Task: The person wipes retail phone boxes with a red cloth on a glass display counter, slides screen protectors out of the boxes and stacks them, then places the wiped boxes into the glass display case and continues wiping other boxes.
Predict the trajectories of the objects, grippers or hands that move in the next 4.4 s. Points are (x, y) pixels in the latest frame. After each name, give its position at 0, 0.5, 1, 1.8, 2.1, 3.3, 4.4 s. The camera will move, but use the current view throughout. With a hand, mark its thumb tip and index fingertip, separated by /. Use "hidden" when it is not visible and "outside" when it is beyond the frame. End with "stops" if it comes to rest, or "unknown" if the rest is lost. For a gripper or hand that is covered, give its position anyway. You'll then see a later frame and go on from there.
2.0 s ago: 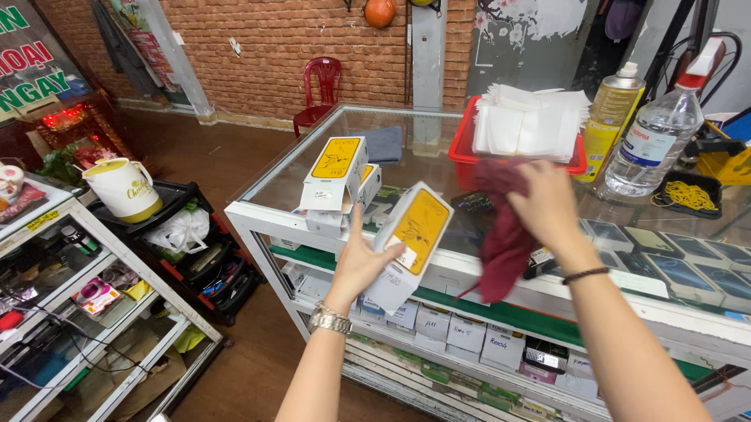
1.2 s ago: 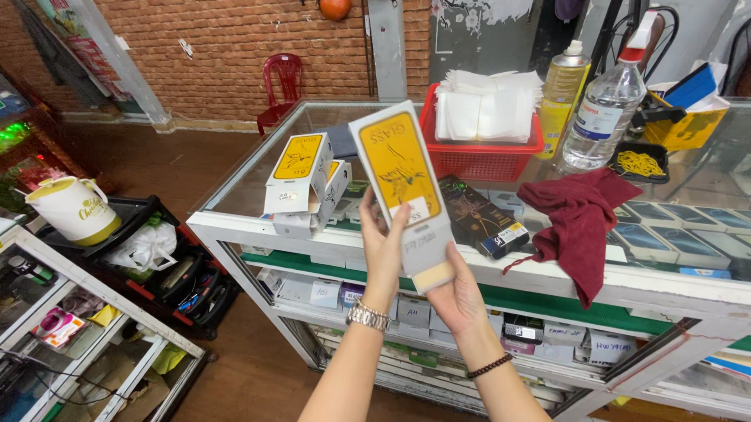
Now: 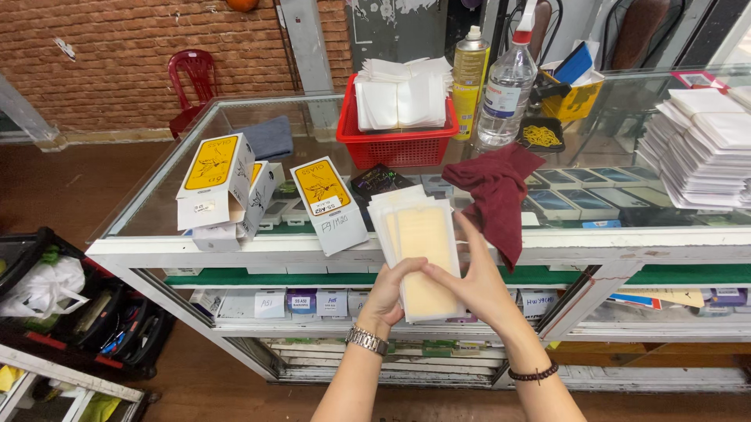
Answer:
stack of sleeved screen protectors: (419, 256) (431, 265) (432, 266) (428, 263) (441, 254) (434, 253) (433, 170)
left hand: (420, 257)/(430, 247) (418, 268)/(424, 256) (398, 261)/(413, 257) (409, 260)/(411, 246) (389, 254)/(403, 246) (386, 243)/(405, 241) (425, 173)/(414, 152)
right hand: (433, 269)/(457, 220) (454, 274)/(451, 260) (461, 265)/(455, 257) (453, 269)/(441, 263) (507, 248)/(494, 236) (455, 262)/(445, 248) (439, 178)/(444, 150)

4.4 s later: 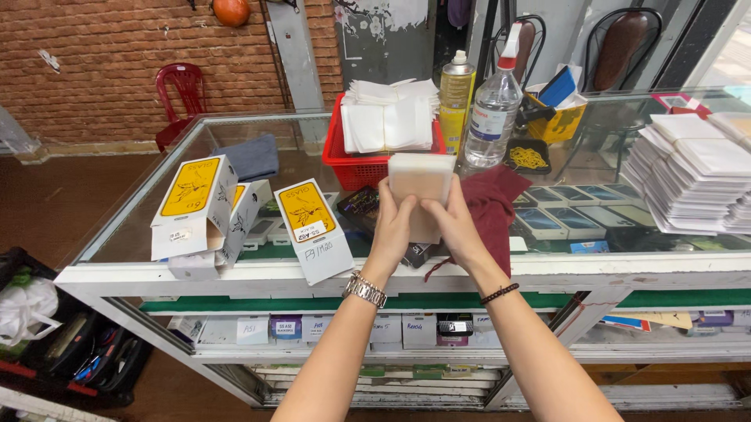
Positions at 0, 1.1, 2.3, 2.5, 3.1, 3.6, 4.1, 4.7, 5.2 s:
white and yellow screen protector box: (312, 227) (312, 221) (318, 233) (327, 234) (317, 248) (197, 336) (190, 347) (217, 327) (230, 324)
stack of sleeved screen protectors: (420, 193) (399, 227) hidden hidden hidden hidden hidden hidden hidden
left hand: (411, 197)/(401, 175) (307, 232)/(311, 199) (309, 240)/(312, 238) (309, 243)/(315, 242) (313, 288)/(297, 255) (202, 400)/(184, 363) (182, 389)/(174, 388) (208, 334)/(206, 337) (233, 322)/(221, 321)
right hand: (426, 201)/(431, 173) (406, 249)/(409, 231) (354, 271)/(368, 232) (344, 262)/(356, 228) (343, 255)/(344, 249) (230, 366)/(244, 325) (204, 375)/(228, 351) (238, 344)/(260, 331) (272, 345)/(270, 350)

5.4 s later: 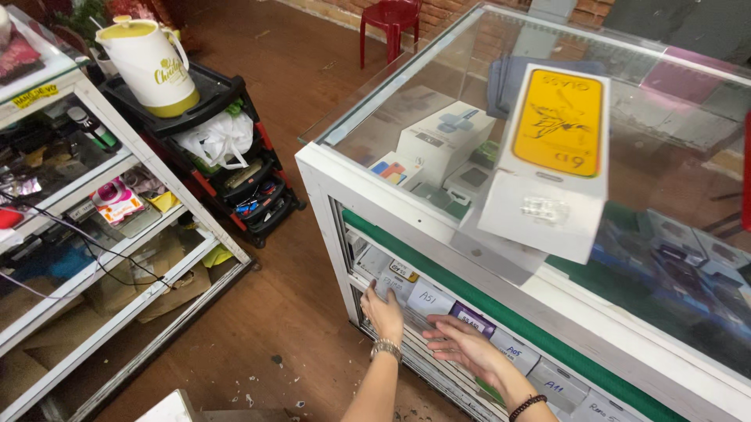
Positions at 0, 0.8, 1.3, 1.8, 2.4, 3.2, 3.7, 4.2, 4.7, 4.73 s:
black box with gold artwork: hidden outside (742, 378) (737, 338) outside outside outside outside outside outside
left hand: (390, 282)/(369, 273) outside/(724, 331) (722, 382)/(725, 364) (691, 394)/(741, 392) outside outside outside outside outside outside
right hand: (441, 323)/(428, 320) outside outside outside outside outside outside outside outside outside

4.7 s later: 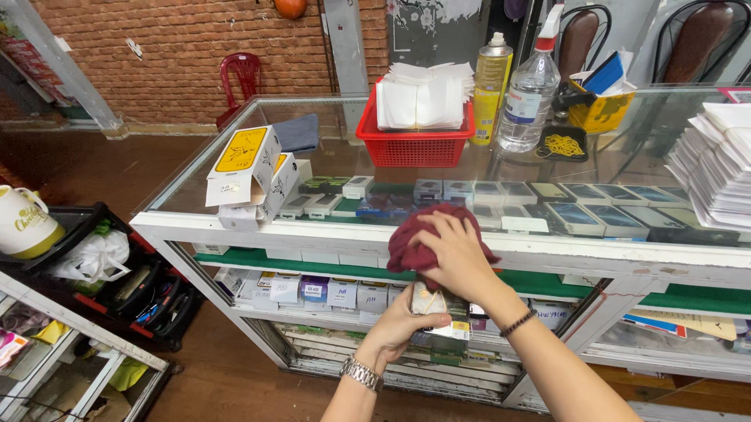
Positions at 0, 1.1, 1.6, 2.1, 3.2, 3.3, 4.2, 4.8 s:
dark red cloth: (438, 240) (482, 204) (474, 205) stops
black box with gold artwork: (439, 316) (379, 262) (275, 306) (239, 321) (264, 283) stops
white and yellow 6D glass box: (243, 164) (243, 164) (243, 164) (243, 164) (243, 164) (243, 164) (281, 157) (357, 174)
white and yellow 6D glass box: (270, 193) (270, 193) (270, 193) (270, 193) (270, 193) (270, 193) (294, 211) (293, 185)
left hand: (447, 321)/(439, 286) (389, 311)/(379, 279) (265, 320)/(271, 318) (219, 325)/(218, 328) (247, 282)/(248, 277) (234, 272)/(237, 266) (253, 178)/(272, 176) (286, 212)/(273, 201)
right hand: (419, 271)/(415, 246) (432, 201)/(439, 198) (281, 333)/(281, 326) (242, 330)/(240, 338) (276, 289)/(282, 280) (269, 285)/(274, 280) (296, 161)/(303, 171) (381, 179)/(396, 161)

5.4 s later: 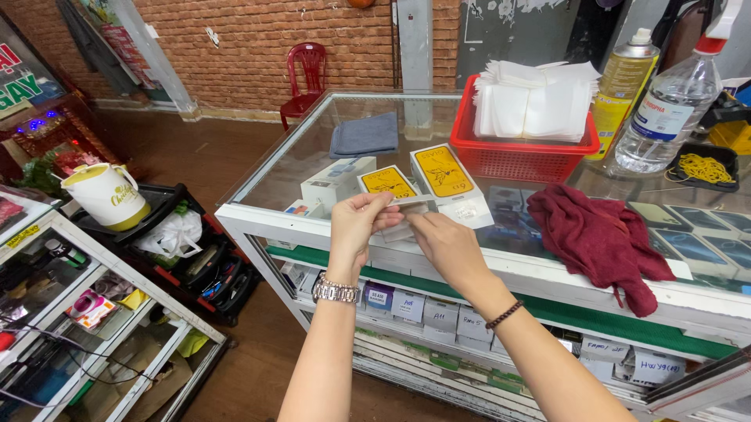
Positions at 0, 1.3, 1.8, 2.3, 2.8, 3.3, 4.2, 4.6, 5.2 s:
white and yellow 6D glass box: (390, 193) (389, 197) (390, 197) (395, 211) stops
white screen protector sleeve: hidden hidden (413, 250) (495, 296) (536, 304) (528, 328) (482, 346) (462, 340) (455, 339)
yellow 6D screen protector: hidden hidden hidden hidden (537, 265) (536, 273) (513, 256) (502, 234) (499, 235)
left hand: (386, 195)/(391, 197) (390, 214)/(396, 216) (378, 214)/(382, 216) (483, 265)/(490, 257) (550, 296)/(550, 296) (545, 308)/(544, 307) (489, 306)/(496, 310) (468, 309)/(473, 315) (462, 309)/(468, 305)
right hand: (417, 233)/(410, 220) (414, 237)/(413, 230) (428, 248)/(422, 246) (521, 319)/(513, 319) (554, 332)/(543, 317) (568, 313)/(554, 303) (574, 192)/(527, 201) (545, 203)/(531, 173) (545, 209)/(534, 176)

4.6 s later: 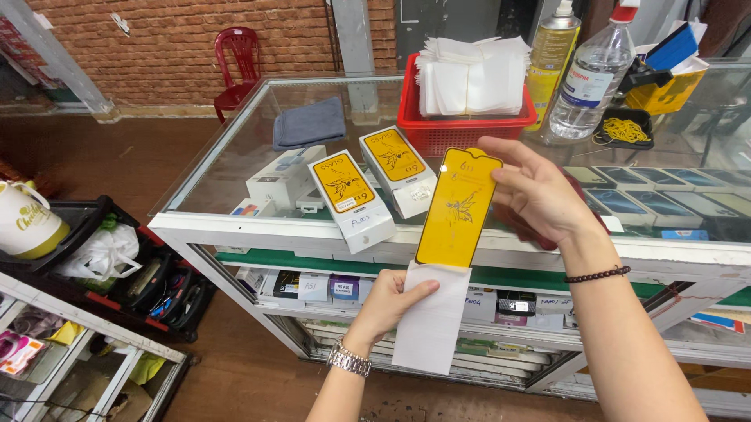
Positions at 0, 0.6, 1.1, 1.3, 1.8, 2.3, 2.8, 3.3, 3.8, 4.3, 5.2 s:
dark red cloth: (569, 199) (569, 199) (569, 199) (569, 199) (569, 199) (569, 199) (569, 199) (569, 199) (569, 199) (569, 199) (521, 191)
white screen protector sleeve: (431, 316) (424, 316) (459, 320) (468, 321) (458, 293) (429, 267) (398, 261) (394, 256) (396, 249) hidden hidden
yellow 6D screen protector: (458, 209) (455, 210) (479, 240) (491, 242) hidden hidden hidden hidden hidden hidden hidden
left hand: (433, 286)/(439, 290) (427, 286)/(432, 282) (461, 287)/(467, 287) (472, 285)/(479, 286) (445, 253)/(451, 249) (353, 232)/(355, 205) (365, 205)/(363, 201) (366, 217)/(365, 211) (365, 217)/(365, 210) (367, 219)/(370, 212) (353, 239)/(340, 202)
right hand: (494, 174)/(479, 145) (495, 180)/(481, 149) (540, 171)/(492, 176) (564, 166)/(502, 173) (468, 278)/(458, 238) (441, 259)/(436, 245) (412, 254)/(431, 222) (391, 235)/(399, 218) (402, 263)/(415, 249) (358, 272)/(380, 229) (509, 207)/(530, 181)

